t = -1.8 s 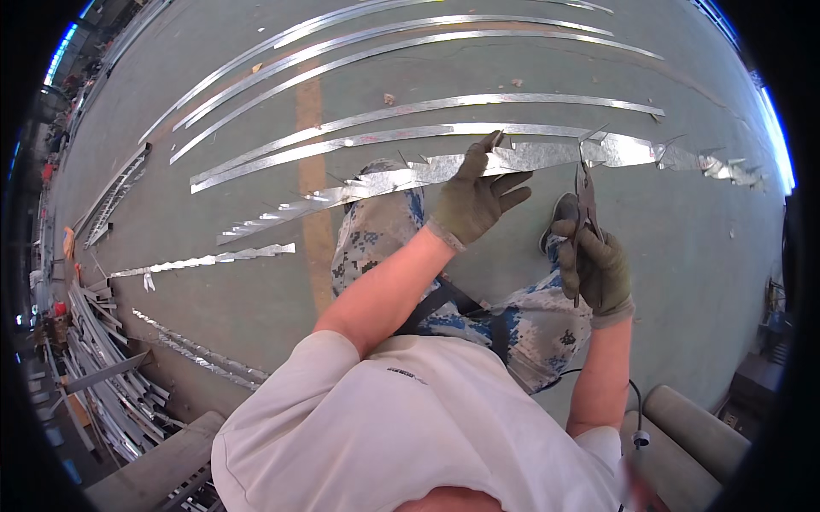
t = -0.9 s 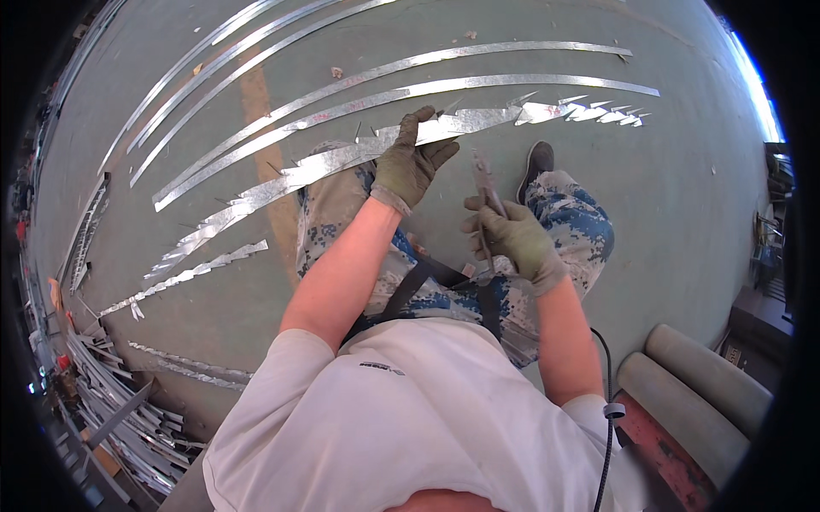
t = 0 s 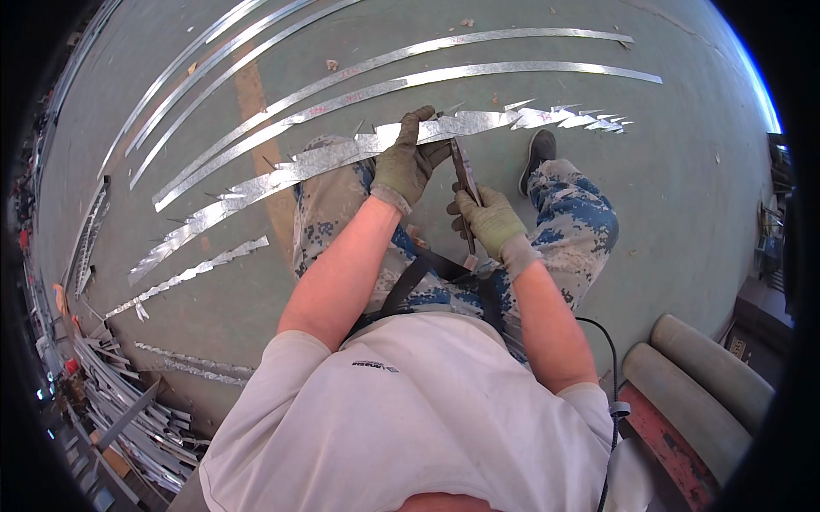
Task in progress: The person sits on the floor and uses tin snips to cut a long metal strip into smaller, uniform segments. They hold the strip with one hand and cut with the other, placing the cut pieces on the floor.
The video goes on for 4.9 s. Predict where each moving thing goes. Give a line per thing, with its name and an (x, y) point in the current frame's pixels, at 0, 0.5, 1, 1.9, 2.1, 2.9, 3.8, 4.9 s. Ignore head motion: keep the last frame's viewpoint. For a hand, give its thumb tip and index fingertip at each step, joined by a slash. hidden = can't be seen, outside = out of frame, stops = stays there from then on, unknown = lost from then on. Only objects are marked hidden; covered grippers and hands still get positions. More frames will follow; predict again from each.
long jagged notched metal strip: (372, 143) (368, 145) (369, 147) (369, 142) (366, 145) (360, 149) (359, 154) (355, 155)
metal pliers-style snips: (466, 183) (462, 182) (462, 181) (476, 169) (476, 173) (450, 187) stops
left hand: (413, 114)/(429, 112) (412, 117)/(428, 112) (416, 116)/(430, 114) (414, 120)/(424, 115) (411, 121)/(422, 117) (403, 123)/(413, 119) (392, 124)/(416, 124) (386, 126)/(415, 126)
right hand: (457, 193)/(454, 193) (450, 195)/(445, 188) (445, 201)/(446, 197) (474, 200)/(485, 185) (479, 198)/(488, 183) (444, 200)/(443, 201) (442, 196)/(432, 207) (455, 196)/(430, 206)

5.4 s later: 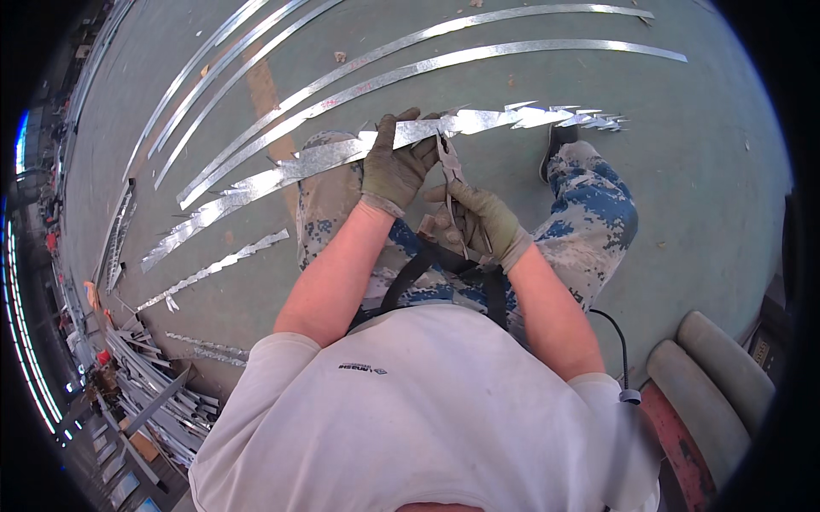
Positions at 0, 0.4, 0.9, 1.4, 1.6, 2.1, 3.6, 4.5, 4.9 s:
long jagged notched metal strip: (356, 148) (356, 149) (353, 147) (380, 129) (374, 132) (339, 148) (364, 141) stops
metal pliers-style snips: (454, 177) (456, 177) (459, 174) (526, 142) (519, 140) (509, 148) (465, 168) stops
left hand: (385, 117)/(417, 113) (387, 118)/(419, 115) (384, 136)/(380, 114) (449, 103)/(441, 82) (433, 114)/(425, 90) (388, 113)/(395, 104) (400, 113)/(411, 104) (402, 115)/(411, 105) (408, 111)/(415, 102)
right hand: (458, 187)/(431, 198) (465, 183)/(439, 198) (467, 183)/(442, 198) (530, 155)/(504, 166) (525, 150)/(499, 159) (513, 154)/(491, 163) (455, 177)/(454, 184) (445, 195)/(446, 184) (450, 191)/(450, 185)

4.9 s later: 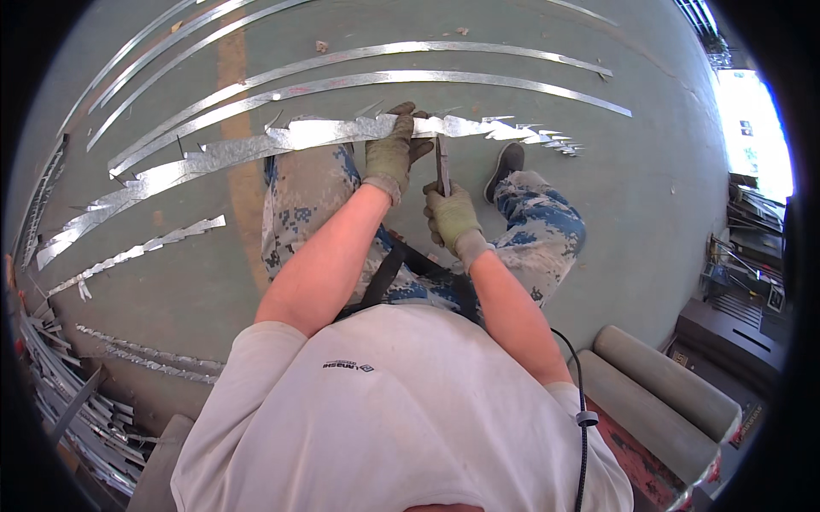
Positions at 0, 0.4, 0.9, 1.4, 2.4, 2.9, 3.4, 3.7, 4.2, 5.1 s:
long jagged notched metal strip: (359, 128) (369, 125) (383, 115) (361, 125) (347, 131) (349, 132) (346, 132) (345, 133) (345, 131) (333, 129)
metal pliers-style snips: (443, 173) (454, 169) (461, 154) (459, 165) (427, 176) (430, 177) (435, 175) (434, 176) (437, 175) (443, 172)
left hand: (408, 112)/(412, 106) (420, 112)/(420, 103) (430, 107)/(430, 98) (412, 106)/(417, 107) (395, 111)/(404, 109) (386, 107)/(406, 111) (381, 108)/(409, 112) (378, 111)/(407, 113) (381, 111)/(408, 112) (347, 110)/(362, 101)
right hand: (428, 195)/(426, 190) (448, 189)/(457, 181) (462, 186)/(476, 173) (455, 188)/(467, 176) (421, 191)/(416, 192) (422, 187)/(416, 192) (429, 187)/(420, 197) (434, 190)/(417, 196) (440, 188)/(415, 191) (449, 180)/(419, 187)

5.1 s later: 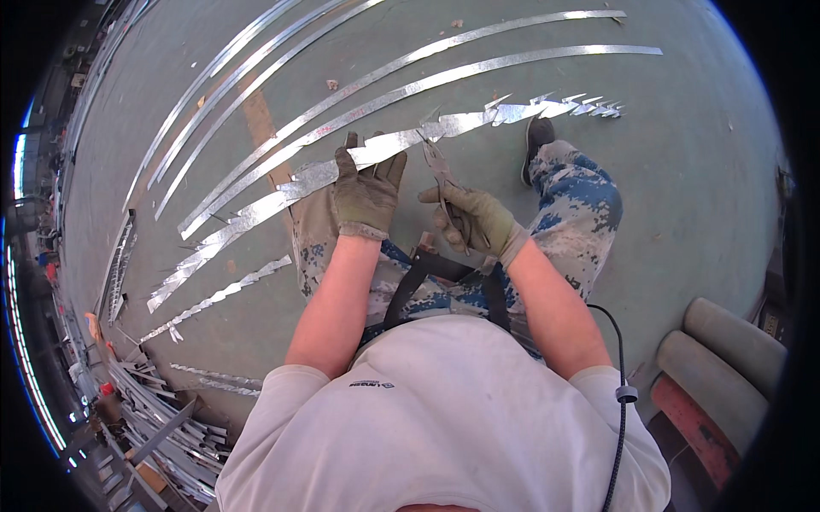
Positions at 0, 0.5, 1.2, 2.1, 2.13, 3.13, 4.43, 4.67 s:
long jagged notched metal strip: (333, 170) (334, 171) (378, 147) (360, 162) (360, 162) (359, 167) (380, 159) (387, 151)
metal pliers-style snips: (443, 179) (446, 182) (500, 155) (465, 194) (463, 193) (452, 180) (473, 172) (467, 165)
left hand: (338, 151)/(352, 137) (337, 156)/(353, 141) (399, 129)/(415, 118) (388, 131)/(406, 124) (388, 131)/(406, 124) (395, 133)/(410, 128) (413, 125)/(426, 119) (417, 121)/(430, 117)
right hand: (450, 185)/(426, 199) (457, 191)/(428, 203) (504, 165)/(486, 174) (460, 204)/(452, 207) (458, 203)/(451, 207) (442, 196)/(444, 198) (467, 197)/(478, 185) (466, 199)/(482, 184)

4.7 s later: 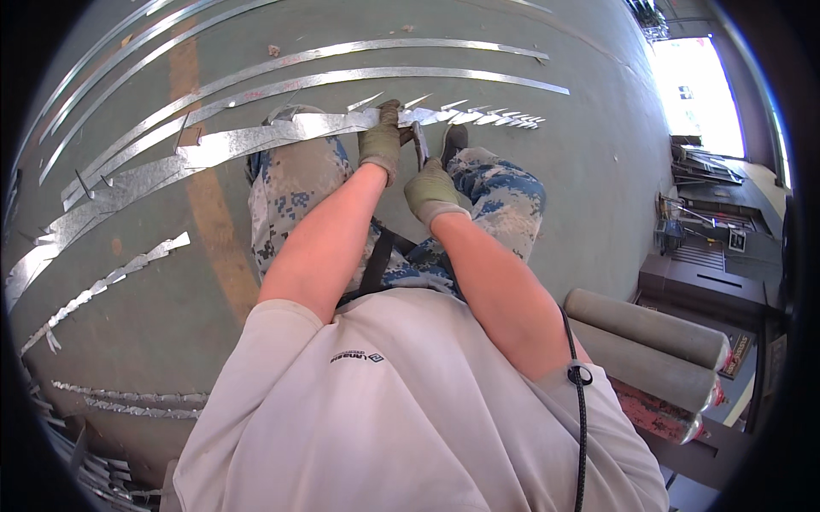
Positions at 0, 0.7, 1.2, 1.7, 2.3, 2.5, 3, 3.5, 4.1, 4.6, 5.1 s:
long jagged notched metal strip: (346, 123) (335, 126) (326, 130) (327, 130) (332, 130) (333, 130) (334, 129) (328, 130) (325, 121) (322, 126) (322, 128)
metal pliers-style snips: (422, 151) (419, 159) (397, 167) (397, 164) (407, 161) (415, 158) (422, 158) (418, 159) (436, 149) (443, 151) (406, 167)
left hand: (390, 101)/(396, 102) (382, 106)/(385, 105) (375, 107)/(380, 106) (363, 107)/(378, 110) (356, 109)/(381, 110) (355, 110)/(377, 110) (357, 110)/(378, 109) (359, 110)/(371, 108) (361, 100)/(369, 93) (365, 103)/(367, 99) (365, 109)/(366, 103)
right hand: (418, 180)/(429, 170) (417, 178)/(429, 164) (395, 184)/(390, 179) (396, 179)/(388, 184) (409, 174)/(395, 185) (422, 168)/(402, 179) (430, 167)/(408, 177) (423, 170)/(399, 169) (444, 158)/(418, 160) (446, 154)/(423, 153) (403, 181)/(390, 183)

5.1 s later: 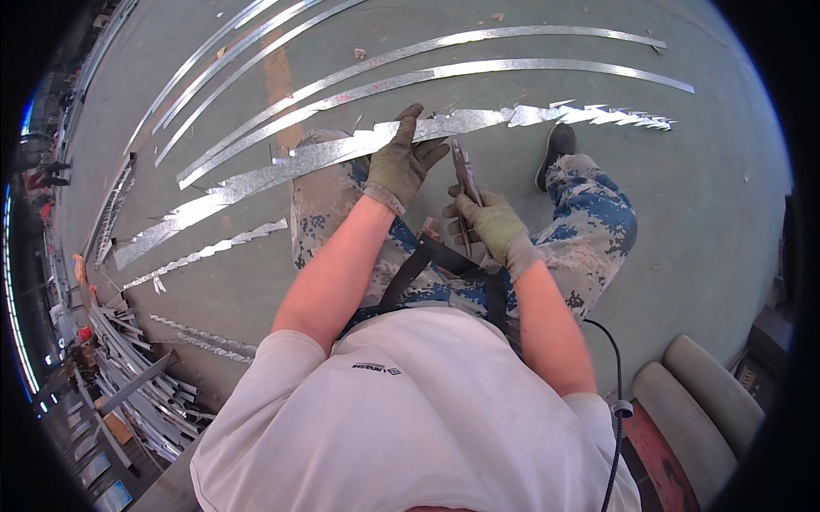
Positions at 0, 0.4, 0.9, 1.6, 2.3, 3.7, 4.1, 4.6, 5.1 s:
long jagged notched metal strip: (366, 141) (367, 143) (368, 143) (367, 143) (386, 139) (365, 145) (362, 147) (361, 147) (355, 150)
metal pliers-style snips: (465, 179) (460, 176) (459, 179) (458, 178) (476, 168) (461, 180) (448, 178) stops
left hand: (407, 118)/(418, 109) (410, 118)/(421, 110) (411, 120)/(421, 110) (410, 120)/(423, 112) (423, 113)/(433, 106) (415, 116)/(428, 113) (404, 120)/(424, 117) (396, 119)/(422, 118) (380, 119)/(418, 120)
right hand: (457, 196)/(450, 195) (450, 190)/(447, 190) (448, 192)/(447, 193) (440, 189)/(442, 193) (464, 192)/(470, 191) (451, 200)/(456, 200) (444, 197)/(444, 195) (438, 192)/(438, 205) (437, 192)/(436, 213)

